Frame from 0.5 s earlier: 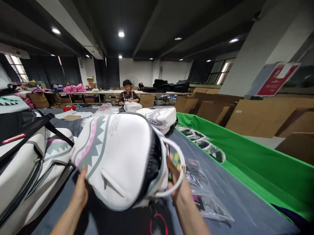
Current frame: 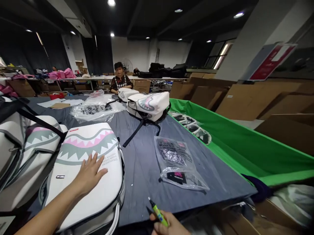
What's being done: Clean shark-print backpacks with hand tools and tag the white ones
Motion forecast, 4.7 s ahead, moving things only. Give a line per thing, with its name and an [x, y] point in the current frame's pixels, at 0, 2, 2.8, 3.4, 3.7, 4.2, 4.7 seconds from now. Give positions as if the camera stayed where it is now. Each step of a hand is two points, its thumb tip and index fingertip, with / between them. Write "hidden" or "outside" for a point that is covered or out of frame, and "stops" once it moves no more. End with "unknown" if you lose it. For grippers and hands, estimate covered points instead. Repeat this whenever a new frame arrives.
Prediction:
white shark-print backpack with black back: [87, 175] [93, 170] [79, 177] [83, 188] [80, 197] [91, 221] [93, 221]
yellow-green thread snips: [158, 214] [161, 167] [155, 117] [141, 140] [123, 178] [44, 225] [116, 179]
white shark-print backpack with black back: hidden [119, 82] [133, 124] [141, 129] stops
clear plastic bag of dark tags: [177, 163] [172, 152] [182, 153] stops
left hand: [104, 168]/[102, 156] [107, 178]/[107, 162] [92, 203]/[95, 183] [77, 189]/[77, 173] [42, 212]/[19, 207] outside/[57, 224] outside/[85, 223]
right hand: [151, 221]/[150, 217] [165, 165]/[161, 159] [152, 119]/[153, 114] [138, 141]/[135, 136] [116, 179]/[116, 179] outside/[36, 232] [120, 183]/[120, 176]

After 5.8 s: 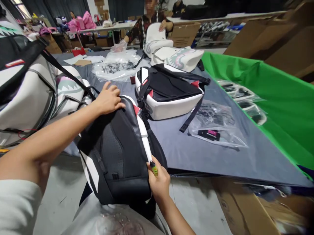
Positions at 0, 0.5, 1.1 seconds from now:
white shark-print backpack with black back: [120, 153] [116, 146] [111, 140]
yellow-green thread snips: [154, 168] [146, 132] [147, 125]
left hand: [129, 110]/[121, 107] [134, 137]/[132, 129] [132, 134]/[131, 132]
right hand: [151, 165]/[150, 156] [147, 129]/[144, 119] [138, 126]/[141, 128]

